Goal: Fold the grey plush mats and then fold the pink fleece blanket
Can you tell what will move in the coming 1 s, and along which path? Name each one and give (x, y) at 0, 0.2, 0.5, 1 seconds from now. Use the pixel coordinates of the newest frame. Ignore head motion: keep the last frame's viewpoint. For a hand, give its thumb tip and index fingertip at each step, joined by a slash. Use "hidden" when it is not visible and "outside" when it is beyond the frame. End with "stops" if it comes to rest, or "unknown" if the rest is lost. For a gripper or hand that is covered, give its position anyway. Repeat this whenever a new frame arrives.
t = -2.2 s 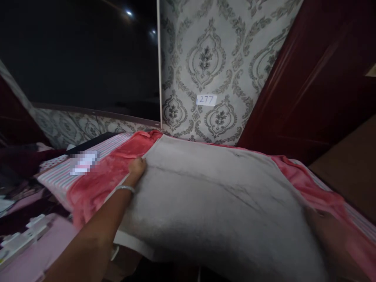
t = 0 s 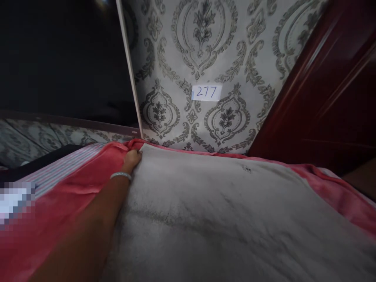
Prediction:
grey plush mat: (229, 231) (225, 232) (218, 236) (233, 265)
left hand: (141, 152)/(139, 152) (137, 157)/(136, 157) (106, 190)/(111, 185) (75, 237)/(81, 228)

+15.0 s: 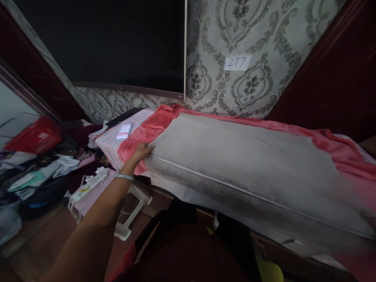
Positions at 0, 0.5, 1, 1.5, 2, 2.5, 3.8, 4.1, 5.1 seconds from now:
grey plush mat: (241, 168) (234, 164) (227, 159) (229, 160) (229, 158) (232, 165) (213, 155) (221, 155) (229, 162)
left hand: (153, 146)/(149, 151) (151, 148)/(149, 151) (161, 147)/(158, 140) (196, 166)/(200, 164) (191, 166)/(197, 166) (170, 159)/(173, 160) unknown

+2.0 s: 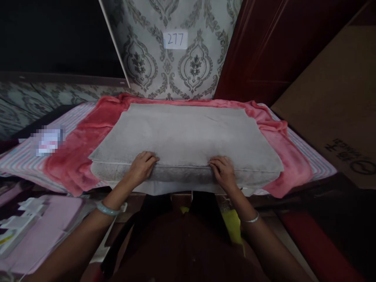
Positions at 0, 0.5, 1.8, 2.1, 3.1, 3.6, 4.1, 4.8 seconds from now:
grey plush mat: (186, 145) (189, 150) (173, 145) (178, 144) (189, 148) (188, 148) (182, 149) (183, 148)
left hand: (151, 163)/(158, 161) (125, 163)/(131, 162) unknown
right hand: (211, 164)/(207, 165) (212, 167)/(208, 164) (257, 167)/(253, 156) (242, 152)/(242, 142) (221, 141)/(221, 133) (222, 143)/(222, 135) (221, 141)/(221, 133) (223, 123)/(223, 118)

